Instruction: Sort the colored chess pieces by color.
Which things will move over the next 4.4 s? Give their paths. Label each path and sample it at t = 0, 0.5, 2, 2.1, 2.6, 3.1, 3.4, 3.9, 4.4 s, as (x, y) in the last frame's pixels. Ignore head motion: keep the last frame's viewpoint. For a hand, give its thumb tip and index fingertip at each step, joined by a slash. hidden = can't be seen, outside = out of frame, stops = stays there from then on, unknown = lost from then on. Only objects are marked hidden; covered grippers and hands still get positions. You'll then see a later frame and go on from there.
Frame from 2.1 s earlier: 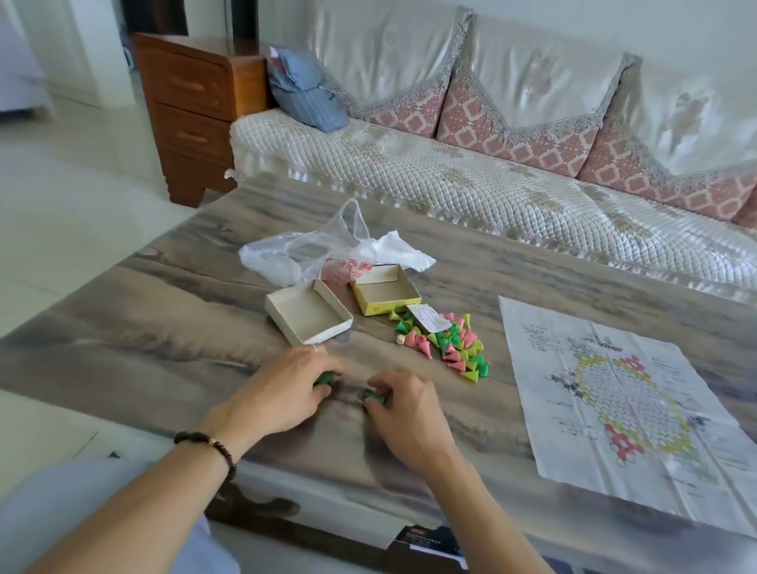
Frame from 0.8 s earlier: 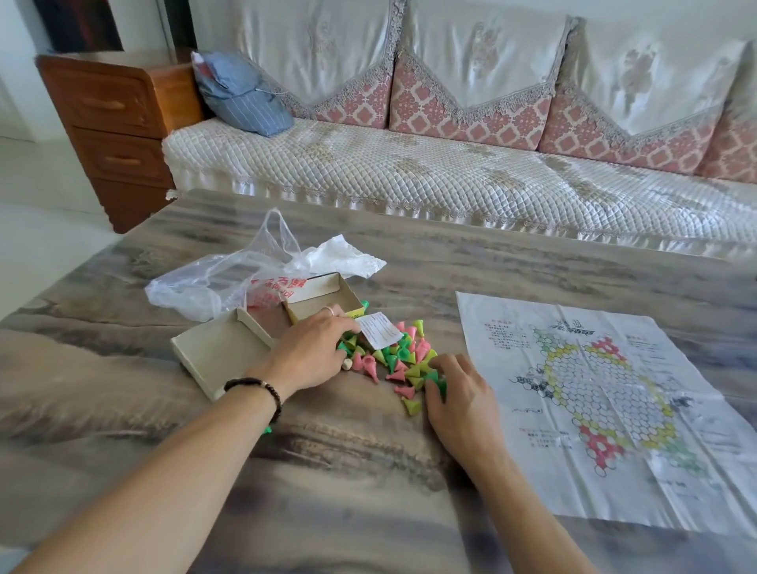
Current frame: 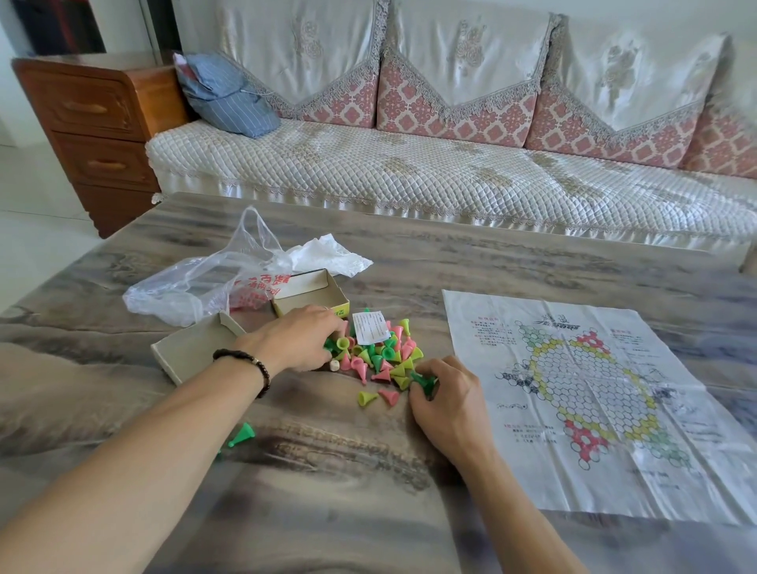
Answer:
small white paper slip: (370, 328) (370, 328) (370, 328) (370, 328) (370, 328) (370, 328) (382, 326) (377, 291) (376, 292)
green cone pieces: (241, 434) (241, 434) (187, 452) (191, 450) (205, 449) (233, 452) stops
green cone piece: (425, 381) (423, 382) (261, 462) (246, 450) (240, 444) hidden hidden hidden hidden
green cone piece: (332, 343) (327, 336) (192, 440) (195, 437) (195, 441) hidden hidden hidden hidden
left hand: (329, 345)/(342, 339) (335, 336)/(338, 326) (214, 477)/(221, 414) (214, 469)/(226, 420) (215, 463)/(225, 393) (350, 347)/(354, 319) (377, 333)/(367, 333) (364, 286)/(383, 271) (349, 322)/(371, 323)
right hand: (415, 382)/(413, 370) (414, 380)/(412, 370) (238, 482)/(250, 430) (224, 468)/(233, 424) (223, 452)/(240, 410) (408, 350)/(408, 346) (403, 342)/(404, 338) (384, 351)/(377, 326) (386, 352)/(378, 338)

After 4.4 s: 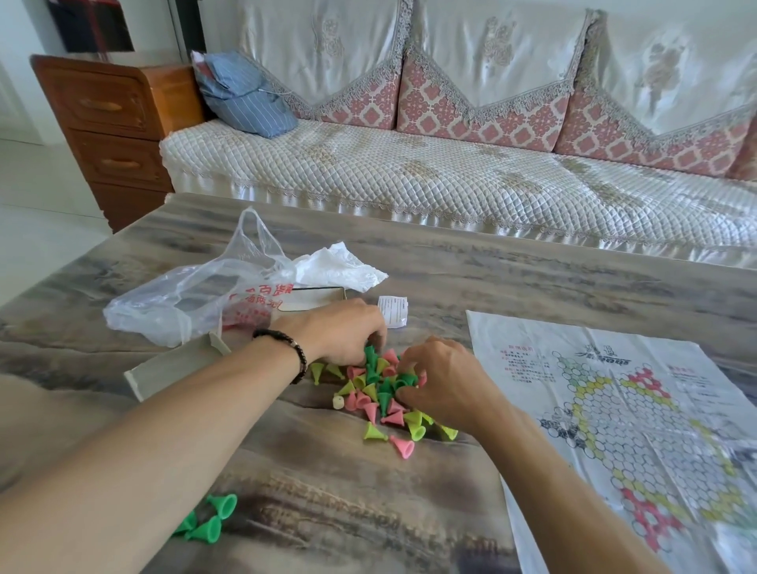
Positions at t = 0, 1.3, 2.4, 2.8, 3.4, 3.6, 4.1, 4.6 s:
green cone piece: (406, 380) (418, 377) (274, 501) (261, 505) hidden hidden hidden hidden
left hand: (358, 348)/(383, 349) (330, 353)/(344, 359) (243, 476)/(252, 472) (241, 470)/(259, 465) (295, 425)/(306, 408) (335, 383)/(350, 367) (340, 376)/(377, 375) (351, 371)/(371, 365)
right hand: (400, 388)/(391, 369) (405, 370)/(389, 366) (271, 502)/(263, 465) (238, 523)/(243, 475) (342, 451)/(334, 439) (420, 394)/(407, 386) (379, 395)/(380, 385) (402, 382)/(384, 373)

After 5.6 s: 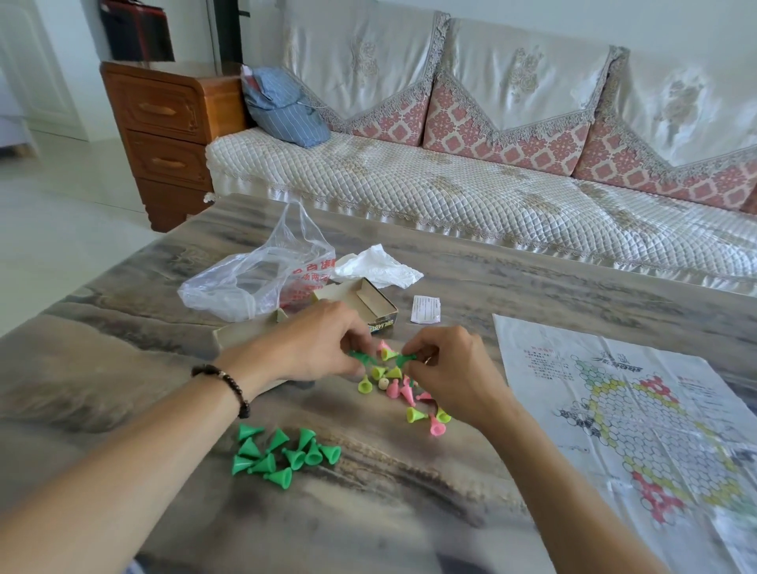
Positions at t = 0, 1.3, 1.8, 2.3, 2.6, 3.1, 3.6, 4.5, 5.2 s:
green cone piece: (361, 357) (290, 425) hidden hidden hidden hidden hidden hidden hidden
green cone piece: (406, 359) (317, 441) hidden hidden hidden hidden hidden hidden hidden
green cone piece: hidden (437, 352) (437, 352) (417, 366) (404, 375) (381, 391) (323, 464) hidden hidden
left hand: (367, 370)/(376, 353) (290, 446)/(316, 407) (358, 394)/(363, 371) (427, 343)/(423, 323) (422, 350)/(419, 328) (362, 374)/(362, 337) (308, 411)/(313, 366) (391, 406)/(401, 367) (399, 399)/(406, 402)
right hand: (410, 363)/(403, 358) (334, 435)/(313, 412) (404, 387)/(393, 386) (441, 339)/(445, 347) (438, 342)/(438, 340) (382, 396)/(376, 387) (314, 477)/(318, 459) (434, 439)/(446, 436) (445, 394)/(437, 386)

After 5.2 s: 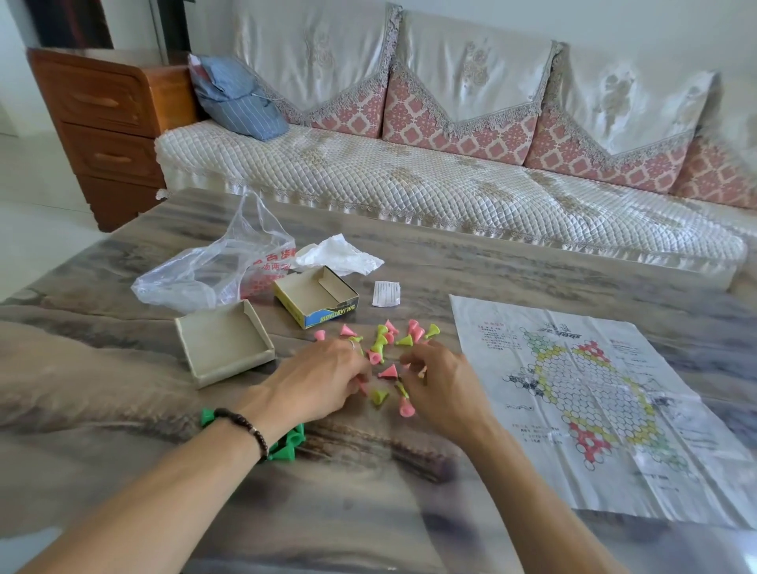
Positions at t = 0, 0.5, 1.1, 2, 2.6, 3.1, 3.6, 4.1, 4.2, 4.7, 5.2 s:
pink cone pieces: (364, 387) (364, 420) (405, 448) (417, 461) stops
pink cone piece: hidden hidden hidden hidden (417, 366) (419, 361) (408, 362) (408, 362) (410, 358) (451, 424) (444, 455)
left hand: (361, 376)/(368, 379) (365, 416)/(367, 413) (400, 459)/(413, 430) (402, 445)/(411, 402) (378, 354)/(388, 352) (359, 322)/(362, 326) (349, 325)/(352, 329) (348, 321)/(354, 332) (347, 322)/(354, 331) (384, 429)/(392, 419) (398, 468)/(412, 426)
right hand: (404, 367)/(396, 361) (398, 356)/(402, 356) (425, 444)/(421, 431) (429, 418)/(434, 418) (414, 368)/(401, 358) (421, 362)/(404, 363) (413, 364)/(392, 366) (409, 365)/(391, 363) (406, 361)/(396, 359) (457, 426)/(442, 425) (437, 480)/(427, 435)

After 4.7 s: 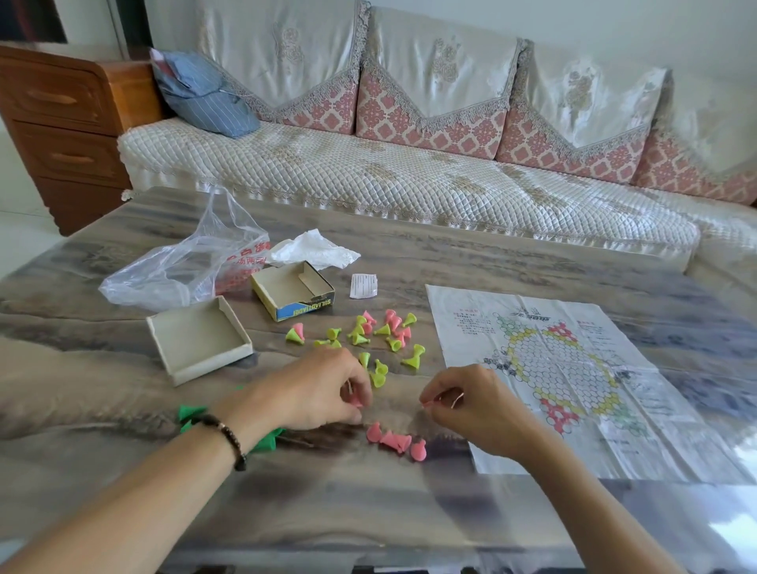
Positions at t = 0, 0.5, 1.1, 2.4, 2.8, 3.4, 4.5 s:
pink cone piece: (428, 405) (422, 434) (418, 433) hidden hidden hidden hidden
left hand: (364, 414)/(372, 404) (378, 450)/(391, 409) (384, 457)/(396, 406) (314, 316)/(331, 306) (370, 302)/(385, 292) (367, 302)/(374, 304) (395, 386)/(394, 395)
right hand: (434, 407)/(420, 406) (417, 458)/(406, 417) (403, 458)/(398, 411) (406, 330)/(394, 329) (405, 329)/(396, 329) (405, 325)/(391, 328) (435, 448)/(419, 401)

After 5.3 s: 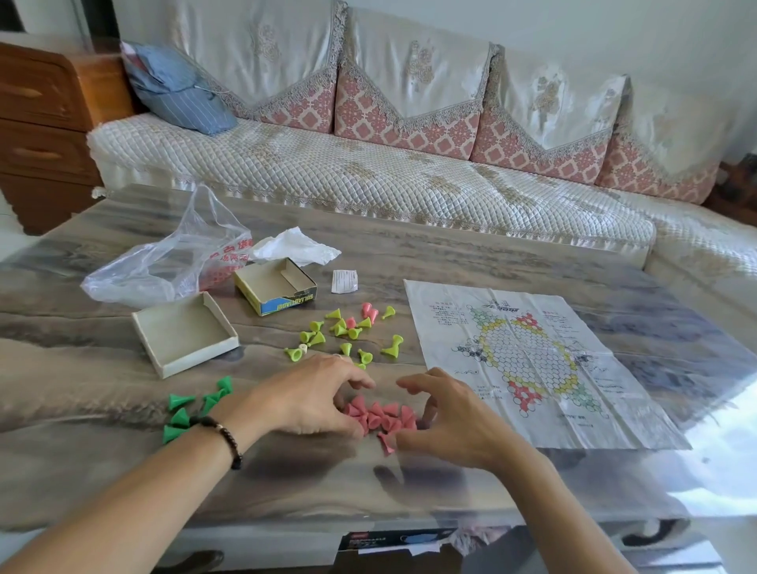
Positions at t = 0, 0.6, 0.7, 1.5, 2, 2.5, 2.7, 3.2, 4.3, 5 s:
pink cone piece: hidden (351, 321) (351, 321) (350, 317) (359, 376) (368, 403) (369, 404) hidden hidden hidden
pink cone piece: (369, 312) (369, 312) (369, 312) (372, 312) (394, 365) (389, 399) (387, 400) hidden hidden hidden
yellow-green cone pieces: (343, 336) (343, 336) (343, 336) (343, 336) (343, 336) (343, 336) (343, 336) (343, 336) (347, 328) (345, 320)
left hand: (371, 430)/(382, 375) (351, 312)/(356, 291) (356, 311)/(361, 292) (353, 311)/(355, 315) (361, 372)/(366, 373) (368, 388)/(382, 390) (369, 389)/(382, 390) (342, 352)/(343, 341) (333, 356)/(312, 301) (329, 344)/(333, 305)
right hand: (387, 432)/(392, 372) (393, 313)/(384, 300) (389, 309)/(376, 295) (376, 315)/(362, 316) (399, 371)/(386, 366) (405, 390)/(384, 394) (405, 390)/(385, 393) (397, 366)/(388, 369) (365, 367)/(388, 332) (339, 369)/(356, 305)

